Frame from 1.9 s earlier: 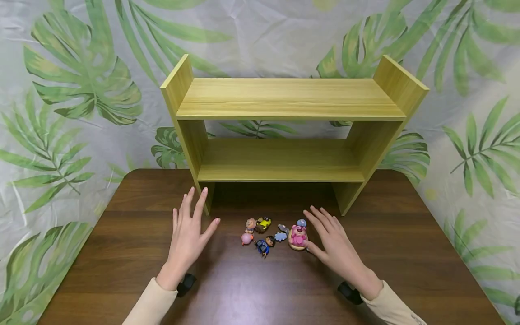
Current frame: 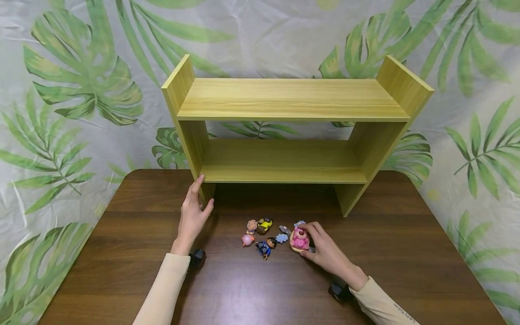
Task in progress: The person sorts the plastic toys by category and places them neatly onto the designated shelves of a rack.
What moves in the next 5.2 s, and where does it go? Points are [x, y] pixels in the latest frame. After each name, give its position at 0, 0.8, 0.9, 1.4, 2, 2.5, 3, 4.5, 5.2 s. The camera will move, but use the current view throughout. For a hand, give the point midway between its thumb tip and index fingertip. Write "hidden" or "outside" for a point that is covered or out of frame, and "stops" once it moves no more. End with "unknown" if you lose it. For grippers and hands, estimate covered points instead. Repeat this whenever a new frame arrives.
pink bear figurine: [300, 239] [298, 235] [297, 233] [288, 224] [275, 207] [268, 193] [259, 182] [225, 164] [220, 162]
right hand: [303, 238] [300, 236] [299, 234] [291, 224] [279, 208] [272, 194] [263, 183] [229, 163] [226, 160]

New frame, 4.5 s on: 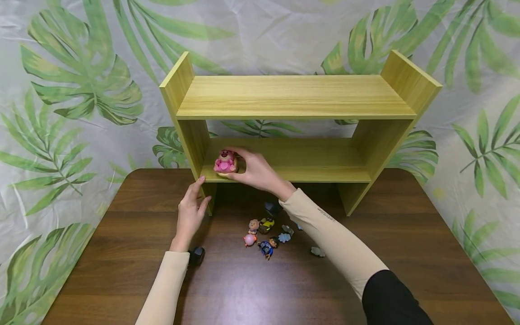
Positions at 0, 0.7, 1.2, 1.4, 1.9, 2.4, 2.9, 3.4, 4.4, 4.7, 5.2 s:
right hand: [230, 162] [227, 160] [232, 160] [241, 161] [263, 168] [282, 180] [295, 197] [304, 217] [314, 244] [316, 249] [315, 248]

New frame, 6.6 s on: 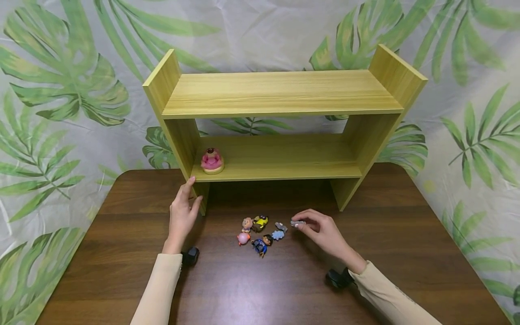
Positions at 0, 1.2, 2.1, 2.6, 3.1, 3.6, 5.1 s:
small gray animal figurine: [298, 223] [281, 203] [266, 182] [258, 174] [250, 168] [246, 164] [242, 162]
right hand: [298, 223] [280, 202] [267, 183] [259, 175] [252, 169] [247, 164] [243, 161]

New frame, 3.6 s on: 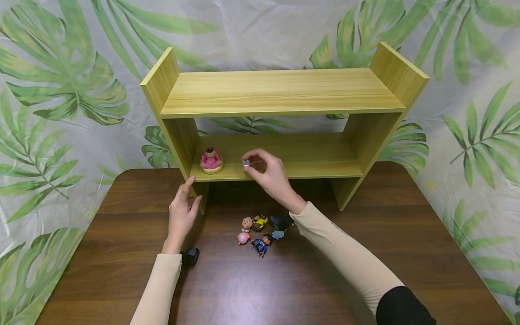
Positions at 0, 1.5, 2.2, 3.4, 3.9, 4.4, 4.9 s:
right hand: [247, 163] [243, 161] [255, 161] [287, 177] [295, 188] [297, 205] [301, 215]

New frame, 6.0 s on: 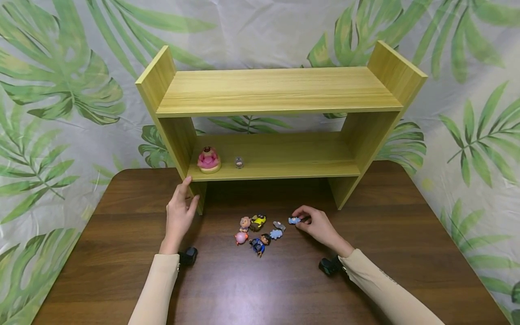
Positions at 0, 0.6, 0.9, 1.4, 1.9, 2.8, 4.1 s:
small light blue figurine: [294, 220] [294, 219] [293, 217] [292, 213] [290, 208] [288, 193] [273, 170]
right hand: [297, 219] [296, 218] [296, 215] [295, 211] [293, 206] [289, 191] [275, 168]

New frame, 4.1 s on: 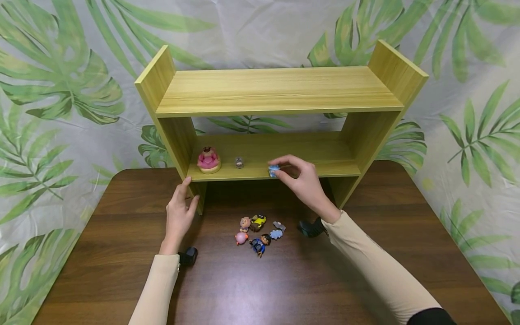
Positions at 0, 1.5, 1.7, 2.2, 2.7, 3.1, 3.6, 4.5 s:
right hand: [276, 168] [271, 161] [275, 160] [286, 166] [293, 178] [292, 188] [288, 204] [283, 222]

